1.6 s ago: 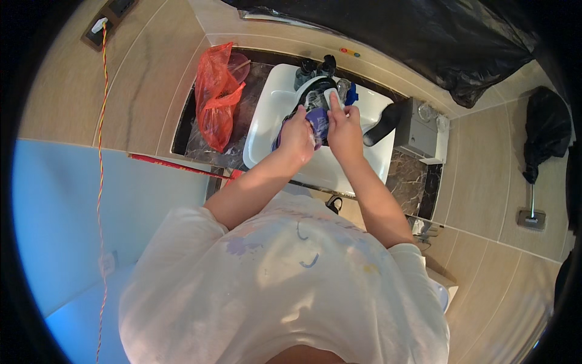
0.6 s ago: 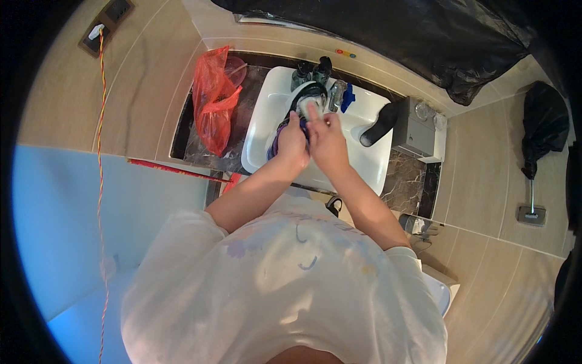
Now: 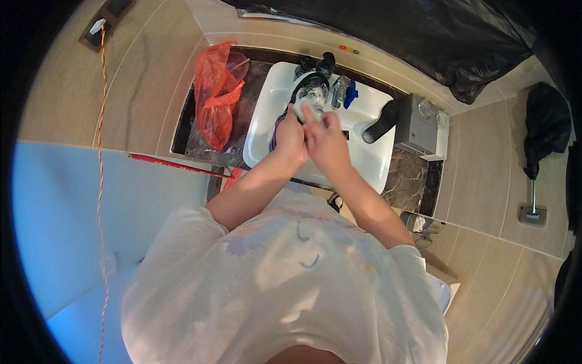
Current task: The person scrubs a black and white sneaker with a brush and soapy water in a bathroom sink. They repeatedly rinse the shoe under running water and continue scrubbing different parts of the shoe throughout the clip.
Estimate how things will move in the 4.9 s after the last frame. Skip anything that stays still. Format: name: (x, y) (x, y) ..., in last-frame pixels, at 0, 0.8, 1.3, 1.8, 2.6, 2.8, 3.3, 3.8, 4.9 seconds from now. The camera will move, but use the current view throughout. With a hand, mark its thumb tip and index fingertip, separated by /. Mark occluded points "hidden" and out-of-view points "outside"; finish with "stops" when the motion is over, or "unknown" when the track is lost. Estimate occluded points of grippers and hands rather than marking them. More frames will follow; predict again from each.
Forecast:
black, white and purple sneaker: (302, 100) (302, 108) (309, 108) (307, 93) (299, 90) (311, 99) (313, 96) (309, 94) (326, 104)
white scrubbing brush: (305, 111) (316, 104) (328, 105) (313, 123) (312, 117) (342, 93) (333, 97) (325, 98) (342, 107)
left hand: (291, 107)/(307, 104) (290, 107)/(304, 106) (293, 106)/(308, 110) (295, 93)/(309, 97) (293, 94)/(305, 95) (298, 101)/(310, 102) (301, 99)/(313, 108) (298, 95)/(310, 99) (318, 90)/(335, 95)
right hand: (312, 123)/(310, 103) (316, 124)/(314, 104) (324, 120)/(324, 101) (314, 142)/(310, 117) (316, 129)/(313, 108) (339, 110)/(341, 88) (327, 116)/(328, 95) (324, 114)/(324, 91) (321, 127)/(354, 98)

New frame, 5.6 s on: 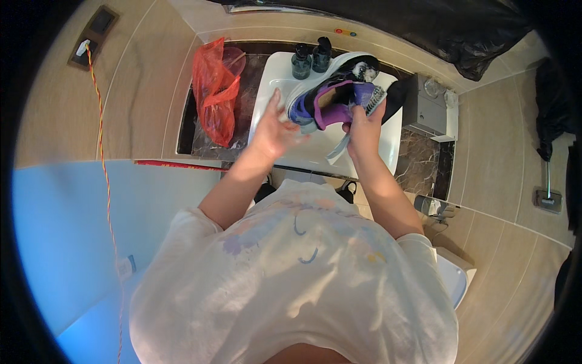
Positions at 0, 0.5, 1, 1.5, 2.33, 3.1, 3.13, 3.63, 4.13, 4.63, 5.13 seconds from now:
black, white and purple sneaker: (333, 91) (331, 95) (308, 99) (309, 96) (320, 101) (311, 102) (314, 104) (311, 98) (309, 103) (306, 106) (313, 108)
white scrubbing brush: (366, 116) (368, 108) (375, 100) (329, 124) hidden hidden hidden hidden hidden hidden hidden
left hand: (278, 91)/(289, 100) (296, 84)/(316, 90) (276, 77)/(323, 80) (273, 80)/(320, 84) (295, 90)/(334, 94) (281, 86)/(321, 89) (287, 88)/(324, 91) (284, 82)/(324, 88) (286, 88)/(323, 92) (286, 94)/(322, 95) (293, 97)/(322, 101)
right hand: (354, 108)/(378, 93) (354, 102)/(376, 82) (368, 116)/(378, 87) (364, 153)/(350, 125) (331, 116)/(330, 105) (337, 133)/(330, 123) (336, 129)/(330, 119) (337, 131)/(331, 124) (335, 127)/(331, 120) (330, 130)/(328, 130) (328, 123)/(326, 128)

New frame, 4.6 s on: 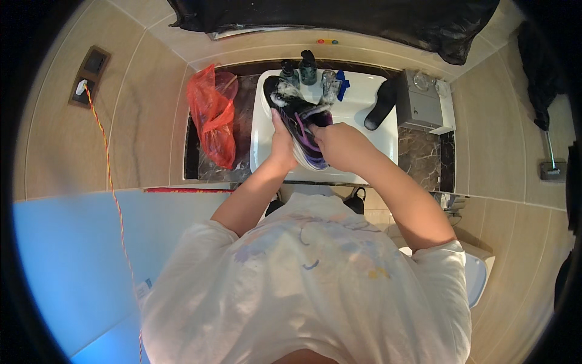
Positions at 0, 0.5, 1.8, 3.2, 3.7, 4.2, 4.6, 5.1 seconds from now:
black, white and purple sneaker: (299, 120) (305, 120) (306, 127) (296, 126) (293, 124) (287, 123) stops
white scrubbing brush: hidden hidden hidden (313, 150) (312, 140) (310, 144) (312, 132) (306, 132)
left hand: (278, 111)/(313, 107) (284, 113)/(314, 113) (285, 114)/(305, 115) (279, 109)/(304, 113) (276, 109)/(302, 113) (272, 107)/(293, 110) stops
right hand: (323, 140)/(322, 141) (320, 134)/(319, 138) (320, 128)/(320, 129) (344, 162)/(324, 151) (340, 156)/(326, 142) (337, 157)/(321, 147) (334, 145)/(321, 136) (332, 145)/(318, 138)

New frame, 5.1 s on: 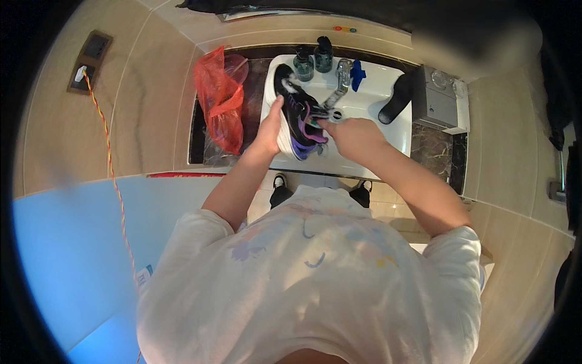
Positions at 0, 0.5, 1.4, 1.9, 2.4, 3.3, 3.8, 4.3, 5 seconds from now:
black, white and purple sneaker: (298, 112) (297, 114) (303, 118) (299, 114) (302, 116) (283, 101) (294, 100) (309, 104) (293, 74)
white scrubbing brush: (316, 123) hidden hidden hidden hidden (353, 122) (331, 126) (332, 142) (317, 119)
left hand: (279, 97)/(302, 100) (281, 100)/(302, 101) (288, 104)/(309, 105) (283, 104)/(305, 104) (284, 102)/(308, 105) (261, 87)/(288, 83) (277, 83)/(301, 84) (300, 118)/(296, 101) (275, 97)/(285, 90)
right hand: (344, 139)/(329, 130) (337, 134)/(323, 122) (339, 129)/(332, 127) (337, 132)/(331, 128) (336, 127)/(330, 125) (366, 143)/(359, 121) (335, 152)/(332, 120) (320, 151)/(321, 127) (314, 106)/(305, 105)

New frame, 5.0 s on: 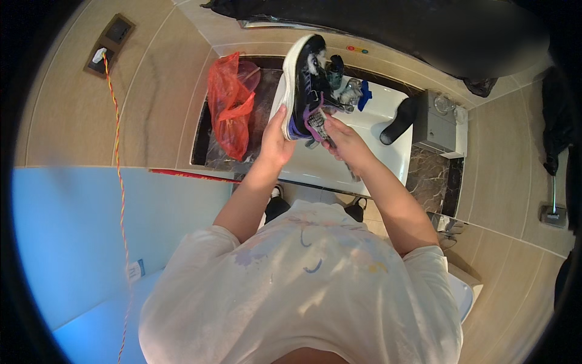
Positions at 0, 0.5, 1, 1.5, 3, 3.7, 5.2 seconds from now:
black, white and purple sneaker: (307, 89) (308, 90) (317, 91) (330, 102) (323, 103) (323, 106) (328, 99)
white scrubbing brush: (326, 135) (307, 128) (330, 147) (354, 167) hidden hidden hidden
left hand: (287, 109)/(298, 103) (272, 108)/(299, 103) (284, 98)/(300, 92) (290, 101)/(304, 96) (287, 107)/(299, 102) (291, 110)/(294, 110) (297, 109)/(306, 107)
right hand: (324, 122)/(315, 120) (311, 134)/(306, 121) (329, 135)/(316, 120) (308, 135)/(314, 141) (311, 137)/(306, 138) (327, 141)/(316, 139) (344, 133)/(336, 127)

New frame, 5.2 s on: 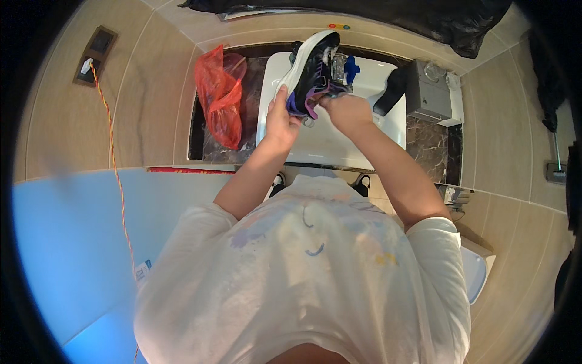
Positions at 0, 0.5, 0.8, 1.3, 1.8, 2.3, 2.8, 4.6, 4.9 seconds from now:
black, white and purple sneaker: (311, 76) (318, 80) (311, 75) (312, 70) (315, 65) (316, 64) (325, 60) (335, 72) (322, 64)
white scrubbing brush: hidden hidden hidden hidden (336, 94) (336, 96) hidden hidden (321, 97)
left hand: (282, 89)/(291, 86) (287, 89)/(297, 86) (281, 87)/(293, 83) (278, 84)/(294, 79) (274, 81)/(303, 76) (280, 79)/(303, 73) (277, 72)/(312, 63) (291, 68)/(303, 64) (282, 68)/(294, 67)
right hand: (332, 106)/(323, 102) (328, 114)/(319, 112) (329, 106)/(320, 100) (335, 105)/(325, 101) (339, 102)/(336, 89) (337, 105)/(331, 94) (331, 107)/(322, 96) (320, 94)/(319, 101) (324, 99)/(326, 101)

